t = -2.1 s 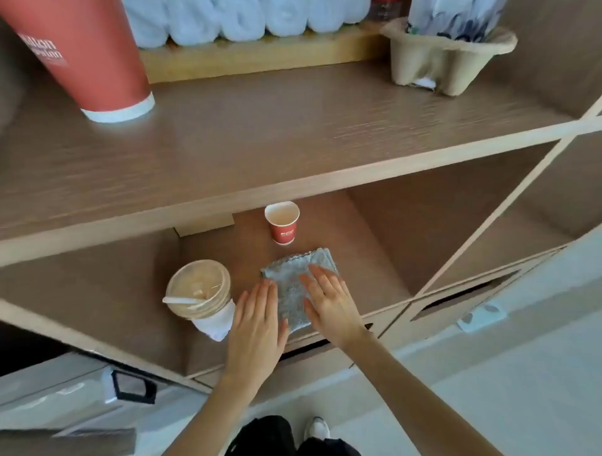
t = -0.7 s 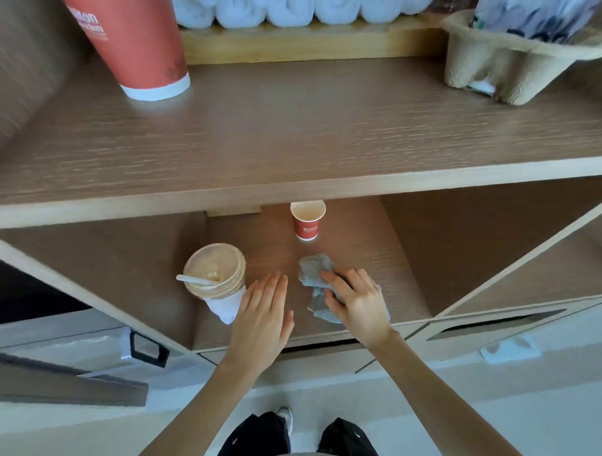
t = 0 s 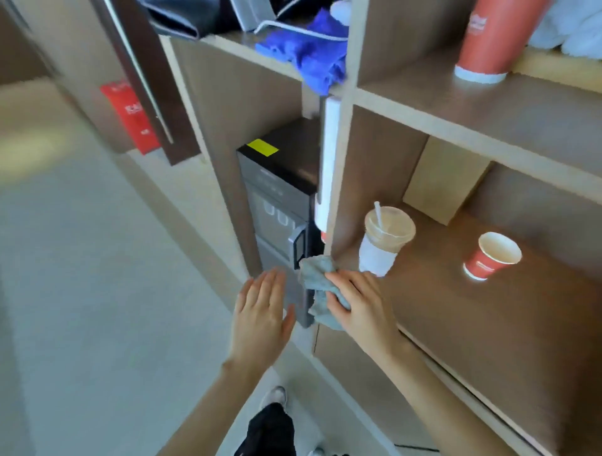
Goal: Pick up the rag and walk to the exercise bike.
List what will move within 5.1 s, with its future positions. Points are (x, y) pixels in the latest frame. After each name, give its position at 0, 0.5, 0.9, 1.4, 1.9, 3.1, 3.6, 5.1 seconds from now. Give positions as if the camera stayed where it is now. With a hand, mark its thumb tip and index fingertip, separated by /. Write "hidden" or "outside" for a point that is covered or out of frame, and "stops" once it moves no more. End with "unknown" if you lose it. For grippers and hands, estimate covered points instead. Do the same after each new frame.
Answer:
gray-blue rag: (325, 291) (84, 325) outside outside hidden hidden hidden hidden
left hand: (289, 302)/(278, 279) (30, 372)/(2, 364) outside unknown
right hand: (333, 289)/(330, 273) (91, 313)/(85, 303) outside outside unknown

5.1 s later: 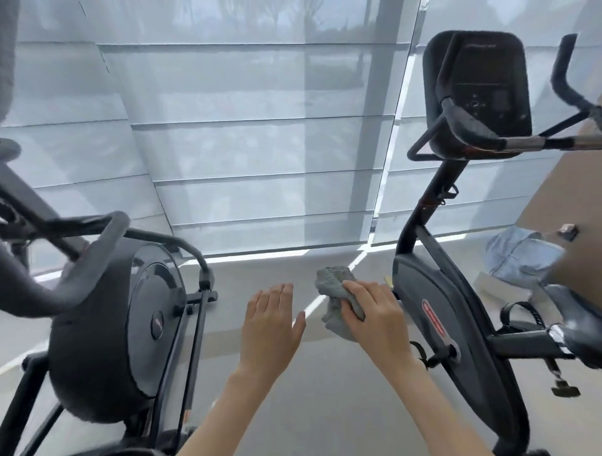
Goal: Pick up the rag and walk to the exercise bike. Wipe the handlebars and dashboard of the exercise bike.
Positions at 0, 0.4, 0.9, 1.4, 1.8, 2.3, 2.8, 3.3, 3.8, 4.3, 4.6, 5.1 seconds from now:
gray-blue rag: (340, 301) (328, 209) (338, 149) (365, 128) (389, 112) (405, 101) (417, 58) (457, 48) (455, 50) (459, 55) (453, 76) (463, 42)
left hand: (301, 312)/(287, 291) (303, 214)/(295, 206) (321, 152)/(316, 147) (352, 126)/(353, 121) (380, 109)/(385, 101) (401, 93)/(408, 85) (419, 79)/(431, 65) (427, 75)/(439, 59) stops
right hand: (348, 297)/(348, 285) (333, 206)/(335, 199) (342, 147)/(343, 143) (368, 127)/(371, 124) (390, 110)/(395, 108) (407, 101)/(412, 95) (415, 55)/(421, 49) (457, 44)/(466, 35) (455, 49)/(464, 32) (459, 62)/(463, 42) (455, 81)/(456, 64) (463, 31)/(473, 29)

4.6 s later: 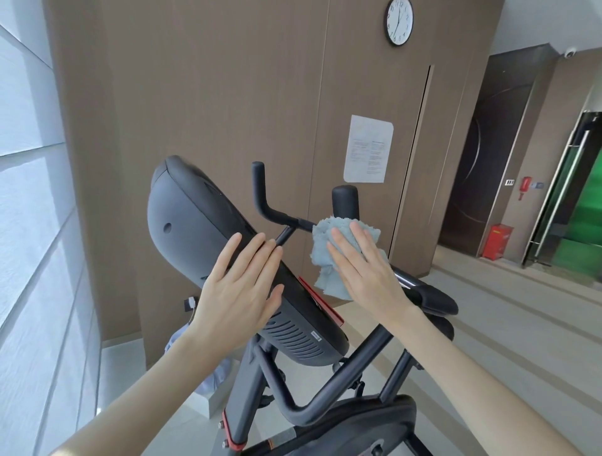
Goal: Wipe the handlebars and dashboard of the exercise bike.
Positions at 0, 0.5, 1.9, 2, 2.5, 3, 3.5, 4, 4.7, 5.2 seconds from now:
gray-blue rag: (340, 256) (326, 200) (340, 244) (343, 259) (336, 210) (343, 261) (330, 206) (345, 254) (335, 211) (343, 221)
right hand: (347, 262)/(336, 237) (328, 183)/(330, 177) (342, 239)/(364, 204) (351, 257)/(366, 227) (327, 212)/(326, 184) (342, 273)/(346, 245) (333, 192)/(335, 172) (348, 251)/(362, 224) (329, 232)/(325, 219) (338, 229)/(351, 192)

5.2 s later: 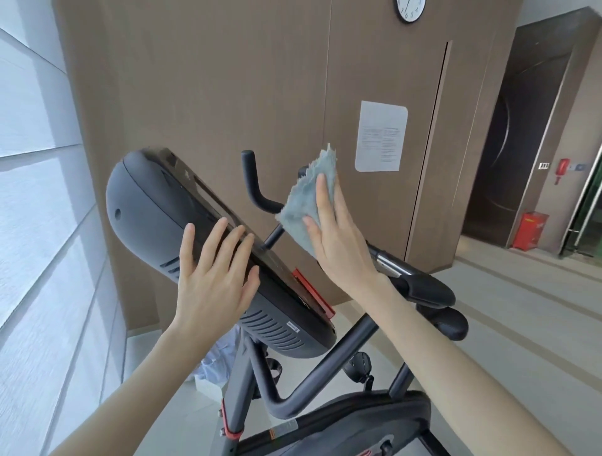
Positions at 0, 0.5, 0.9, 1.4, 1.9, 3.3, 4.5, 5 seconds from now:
gray-blue rag: (310, 205) (323, 245) (366, 247) (316, 220) (361, 255) (315, 203) (321, 246) (382, 285)
left hand: (246, 258)/(236, 234) (263, 264)/(245, 232) (290, 270)/(270, 239) (279, 266)/(260, 231) (271, 298)/(251, 268) (316, 273)/(293, 237) (345, 272)/(317, 237) (359, 287)/(329, 259)
right hand: (304, 214)/(319, 174) (317, 255)/(332, 203) (371, 243)/(360, 220) (321, 219)/(329, 179) (371, 257)/(363, 235) (317, 184)/(297, 184) (324, 280)/(330, 219) (391, 295)/(374, 262)

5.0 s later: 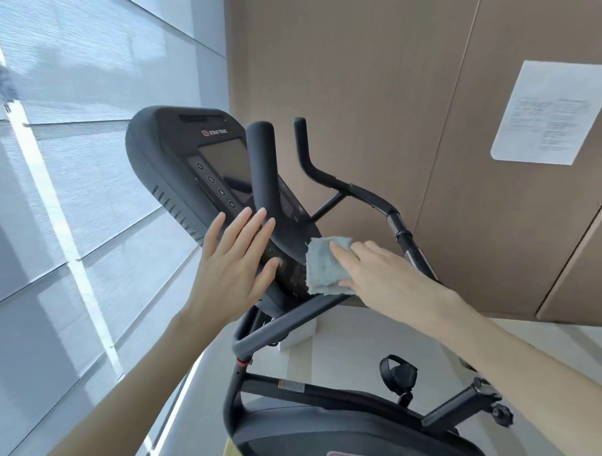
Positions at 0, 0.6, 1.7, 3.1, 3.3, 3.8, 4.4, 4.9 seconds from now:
gray-blue rag: (331, 266) (256, 157) (340, 267) (440, 310) (422, 300) (388, 288) (377, 287) (408, 294)
left hand: (274, 250)/(265, 219) (230, 236)/(214, 199) (294, 260)/(288, 228) (365, 300)/(350, 267) (367, 304)/(348, 270) (367, 304)/(343, 273) (356, 291)/(342, 255) (379, 300)/(361, 266)
right hand: (339, 280)/(331, 239) (246, 167)/(272, 126) (354, 275)/(342, 249) (449, 326)/(428, 297) (430, 301)/(398, 273) (390, 292)/(372, 254) (373, 281)/(355, 254) (414, 279)/(393, 270)

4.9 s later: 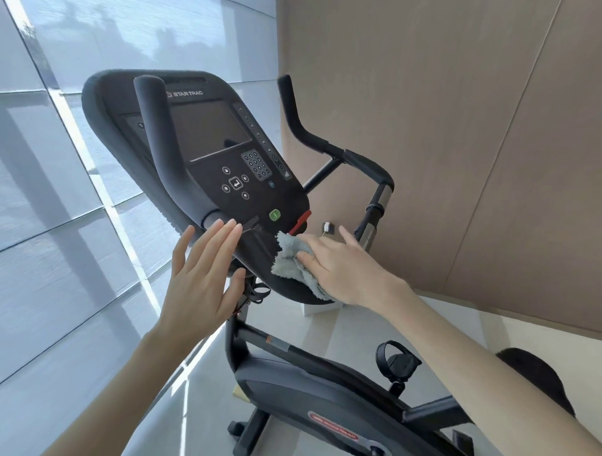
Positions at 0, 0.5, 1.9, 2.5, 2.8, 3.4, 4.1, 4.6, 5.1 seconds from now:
gray-blue rag: (301, 264) (277, 262) (275, 270) (315, 280) (306, 279) (302, 280) (299, 280) (299, 276) (338, 278)
left hand: (238, 261)/(235, 226) (232, 262)/(218, 229) (246, 290)/(225, 254) (259, 288)/(244, 253) (250, 285)/(243, 252) (249, 277)/(243, 241) (249, 275)/(240, 237) (265, 284)/(257, 247) (286, 279)/(279, 255)
right hand: (301, 249)/(299, 238) (254, 256)/(246, 229) (236, 245)/(220, 221) (306, 256)/(301, 248) (281, 267)/(268, 232) (292, 290)/(276, 255) (261, 246)/(243, 220) (285, 244)/(278, 227) (343, 275)/(327, 251)

